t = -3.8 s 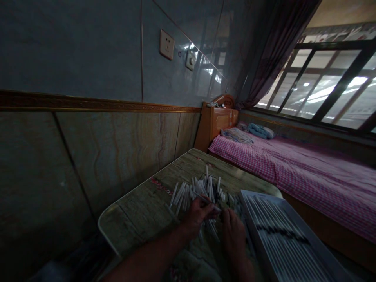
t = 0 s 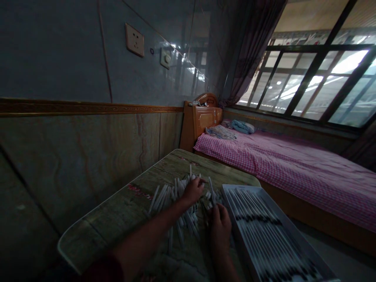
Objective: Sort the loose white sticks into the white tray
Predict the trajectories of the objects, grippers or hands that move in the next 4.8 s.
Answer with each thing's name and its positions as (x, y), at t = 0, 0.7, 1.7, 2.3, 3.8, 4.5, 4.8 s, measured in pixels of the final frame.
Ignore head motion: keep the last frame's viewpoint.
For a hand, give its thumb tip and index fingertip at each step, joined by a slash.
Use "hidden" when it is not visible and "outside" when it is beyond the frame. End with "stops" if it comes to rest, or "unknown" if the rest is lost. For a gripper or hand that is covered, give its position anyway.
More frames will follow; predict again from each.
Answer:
white pen-like stick: (212, 193) (190, 201) (189, 204) (245, 218) hidden hidden hidden
left hand: (204, 186)/(207, 183) (177, 184)/(176, 186) (181, 189)/(180, 188) (176, 186)/(177, 185) (181, 191)/(182, 190) (189, 200)/(192, 201) (183, 200)/(192, 193)
right hand: (216, 206)/(212, 205) (200, 214)/(199, 208) (195, 212)/(198, 221) (248, 207)/(250, 202) (197, 202)/(197, 202) (198, 210)/(196, 203) (210, 214)/(210, 214)

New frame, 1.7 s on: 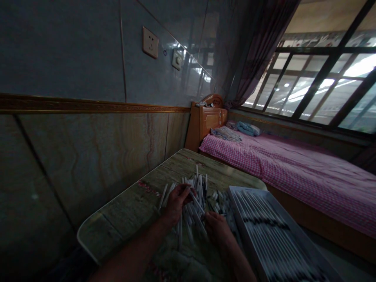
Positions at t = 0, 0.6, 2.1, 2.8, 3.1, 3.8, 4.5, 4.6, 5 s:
white pen-like stick: (197, 203) (251, 220) hidden hidden hidden hidden hidden hidden hidden
left hand: (190, 188)/(189, 187) (186, 185)/(186, 184) (189, 191)/(190, 190) (198, 199)/(200, 200) (191, 199)/(201, 193) (193, 206)/(203, 189) (181, 183)/(182, 184) (179, 184)/(180, 185) (181, 187)/(183, 186)
right hand: (203, 212)/(206, 220) (255, 209)/(256, 205) (205, 202)/(204, 202) (207, 210)/(203, 203) (218, 214)/(216, 215) (216, 224)/(217, 228) (217, 213)/(213, 214) (216, 214)/(213, 218) (212, 216)/(209, 218)

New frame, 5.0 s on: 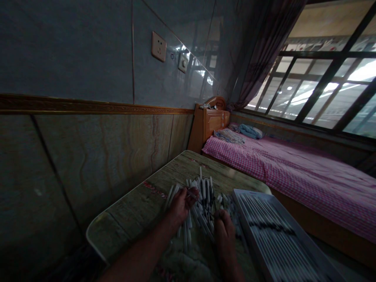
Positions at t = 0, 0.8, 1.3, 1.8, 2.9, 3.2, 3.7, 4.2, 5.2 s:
white pen-like stick: hidden hidden hidden (190, 212) (210, 219) (212, 221) stops
left hand: (186, 188)/(188, 188) (184, 184)/(188, 180) (177, 188)/(181, 183) (188, 206)/(190, 202) (205, 213)/(204, 209) (209, 212)/(207, 211) (211, 214)/(209, 214) stops
right hand: (218, 219)/(216, 221) (198, 224)/(197, 213) (182, 227)/(180, 223) (200, 216)/(196, 214) (238, 236)/(232, 233) (238, 235)/(232, 222) (232, 234)/(229, 226) (244, 246)/(234, 238) (219, 234)/(220, 237)

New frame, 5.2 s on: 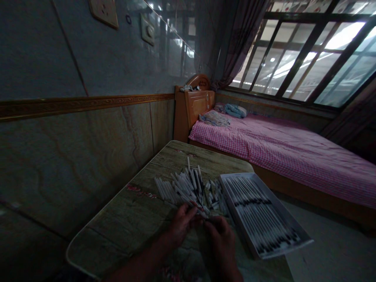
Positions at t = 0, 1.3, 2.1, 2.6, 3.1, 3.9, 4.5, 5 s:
white pen-like stick: (201, 213) (202, 214) (202, 214) (201, 214) (201, 214) (200, 213) (226, 198) (225, 199)
left hand: (198, 208)/(195, 206) (200, 211)/(197, 210) (201, 211)/(197, 211) (201, 213)/(198, 212) (202, 214)/(199, 212) (203, 215)/(199, 213) (212, 196)/(218, 199) (214, 197)/(215, 199)
right hand: (208, 223)/(208, 224) (210, 224)/(205, 229) (211, 222)/(208, 227) (213, 222)/(209, 228) (214, 227)/(207, 228) (211, 228)/(204, 229) (229, 215)/(222, 211) (227, 215)/(220, 211)

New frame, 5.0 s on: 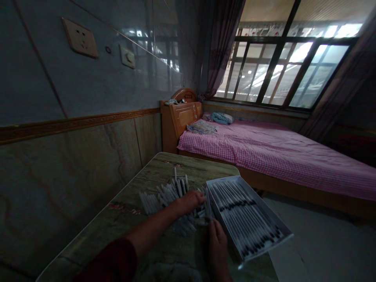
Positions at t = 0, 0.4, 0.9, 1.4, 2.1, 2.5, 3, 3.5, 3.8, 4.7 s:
white pen-like stick: (209, 205) (204, 209) (189, 216) (187, 217) (187, 222) (197, 223) (223, 208) hidden hidden hidden
left hand: (200, 205)/(200, 207) (191, 198)/(190, 192) (174, 202)/(171, 202) (176, 204)/(174, 202) (176, 207)/(177, 204) (170, 202)/(172, 196) (171, 203)/(172, 201) (172, 204)/(173, 202) (169, 204)/(171, 201) (180, 210)/(182, 211)
right hand: (211, 221)/(206, 219) (207, 224)/(205, 219) (201, 230)/(198, 224) (200, 232)/(197, 224) (195, 232)/(193, 240) (196, 229)/(195, 233) (225, 203)/(225, 208) (206, 207)/(203, 208) (185, 220)/(183, 218) (188, 222)/(187, 227)

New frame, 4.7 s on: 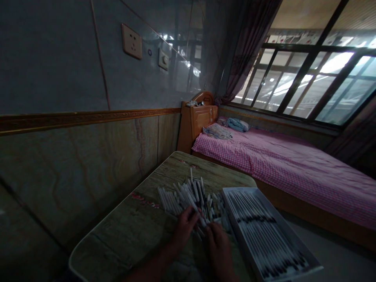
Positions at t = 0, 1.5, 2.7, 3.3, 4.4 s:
white pen-like stick: (199, 215) (200, 222) (195, 222) (199, 221) (203, 218)
left hand: (200, 212)/(200, 214) (194, 207)/(195, 208) (193, 206)/(194, 208) (199, 211)/(201, 216) (202, 220)/(203, 223)
right hand: (207, 227)/(204, 231) (209, 231)/(207, 243) unknown

